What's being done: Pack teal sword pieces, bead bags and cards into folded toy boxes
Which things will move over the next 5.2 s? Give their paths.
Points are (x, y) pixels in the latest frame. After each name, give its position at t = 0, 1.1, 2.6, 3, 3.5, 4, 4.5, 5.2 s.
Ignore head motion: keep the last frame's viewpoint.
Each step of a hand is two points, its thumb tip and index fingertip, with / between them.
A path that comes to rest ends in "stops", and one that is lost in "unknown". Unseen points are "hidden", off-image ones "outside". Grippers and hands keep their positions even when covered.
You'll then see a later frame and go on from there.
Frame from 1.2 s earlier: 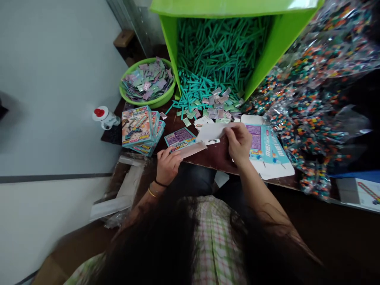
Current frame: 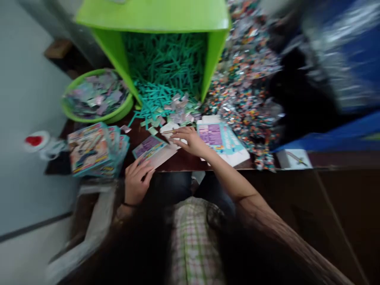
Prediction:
black pegboard: hidden (293, 94) (205, 152) (191, 152) (184, 158) (179, 152) (192, 171) (186, 173)
clear bag of colorful beads: hidden hidden hidden hidden (269, 125) (187, 163) (188, 178) (197, 167)
left hand: (154, 169)/(156, 168) (183, 171)/(184, 170) (200, 155)/(199, 154) (194, 156)/(194, 156) (191, 164)/(191, 158) (190, 162)/(192, 159) (195, 180)/(193, 173) (193, 170)/(190, 161)
right hand: (173, 141)/(170, 137) (284, 90)/(277, 88) (205, 159)/(205, 149) (255, 122)/(256, 116) (262, 125)/(269, 121) (197, 164)/(198, 164) (193, 171)/(195, 163) (204, 157)/(206, 157)

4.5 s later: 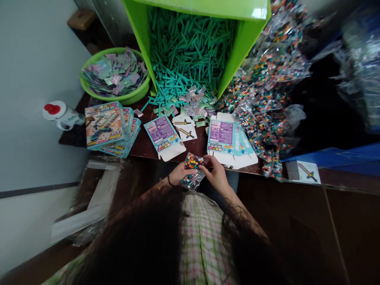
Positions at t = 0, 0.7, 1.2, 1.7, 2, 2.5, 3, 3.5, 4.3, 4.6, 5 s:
black pegboard: (197, 164) (192, 165) (196, 151) (196, 161) (192, 153) (196, 153) (201, 157) (196, 162) hidden hidden hidden
clear bag of colorful beads: (192, 169) (203, 160) (203, 164) (244, 169) (239, 145) (225, 146) (215, 160) (199, 161) (174, 160) (168, 157) (163, 143)
teal plastic stick piece: hidden hidden hidden hidden hidden hidden hidden hidden hidden (176, 102) (161, 145)
left hand: (199, 172)/(198, 166) (199, 163)/(197, 154) (199, 163)/(197, 155) (201, 162)/(201, 157) (194, 159)/(194, 154) (197, 162)/(196, 152) (205, 160)/(202, 154) (200, 161)/(200, 157) (171, 156)/(174, 158) (166, 153)/(168, 153) (170, 142)/(172, 142)
right hand: (199, 164)/(201, 157) (214, 151)/(214, 152) (216, 149)/(212, 159) (231, 151)/(227, 153) (251, 143)/(250, 144) (233, 144)/(233, 136) (223, 148)/(224, 144) (199, 147)/(199, 140) (177, 102)/(177, 100) (171, 102)/(173, 100) (174, 149)/(168, 145)

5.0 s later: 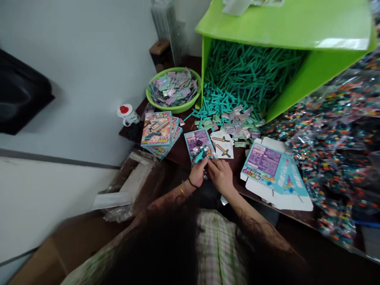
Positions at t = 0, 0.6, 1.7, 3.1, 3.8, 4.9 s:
teal and purple toy box: (197, 142) (199, 146) (198, 148) (196, 148) (202, 161) (208, 169)
black pegboard: hidden hidden hidden hidden (197, 173) (204, 183)
clear bag of colorful beads: (201, 155) (229, 187) (217, 169) hidden hidden hidden
teal plastic stick piece: (199, 157) (224, 181) (220, 162) hidden hidden hidden
left hand: (209, 156)/(210, 156) (210, 182)/(213, 171) (204, 163)/(209, 162) (197, 158)/(199, 158) (197, 167)/(199, 150) (205, 178)/(208, 167)
right hand: (210, 163)/(205, 158) (232, 187)/(233, 175) (219, 165)/(217, 160) (215, 160)/(209, 159) (221, 182)/(217, 183) (229, 189)/(219, 185)

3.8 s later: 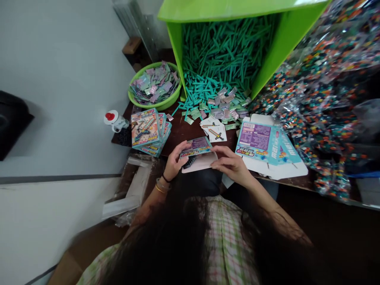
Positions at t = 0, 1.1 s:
teal and purple toy box: (196, 151) (204, 159)
black pegboard: (189, 162) (198, 170)
left hand: (188, 157)/(188, 141) (199, 166)/(201, 155)
right hand: (212, 165)/(210, 167) (219, 169)/(211, 169)

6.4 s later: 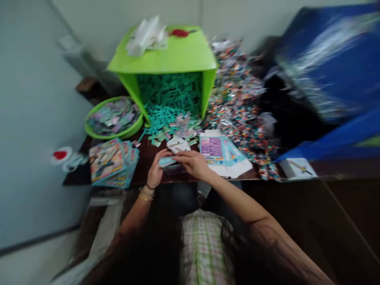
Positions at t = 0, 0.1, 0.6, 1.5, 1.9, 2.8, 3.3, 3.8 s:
teal and purple toy box: (169, 162) (173, 165) (175, 166) (98, 156) stops
teal and purple toy box: (211, 148) (211, 148) (211, 148) (211, 148) (211, 148) (182, 169) (182, 179) (184, 189)
left hand: (162, 159)/(167, 151) (159, 163)/(165, 153) (175, 173)/(169, 163) (161, 161)/(158, 157) (210, 158)/(201, 162) (177, 165)/(176, 165) unknown
right hand: (178, 160)/(170, 159) (179, 161)/(170, 159) (182, 167)/(171, 163) (206, 172)/(206, 164) (205, 178)/(202, 174) (186, 183)/(199, 158) (192, 173)/(194, 161) (192, 170)/(186, 171)

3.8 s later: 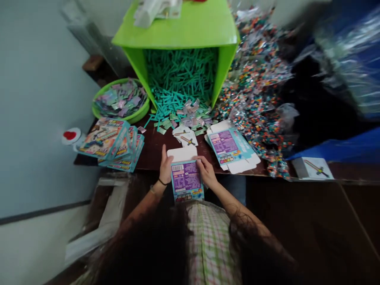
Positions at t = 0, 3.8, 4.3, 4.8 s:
teal and purple toy box: (187, 177) hidden (168, 180) (176, 174)
left hand: (173, 155)/(164, 144) outside/(38, 124) unknown

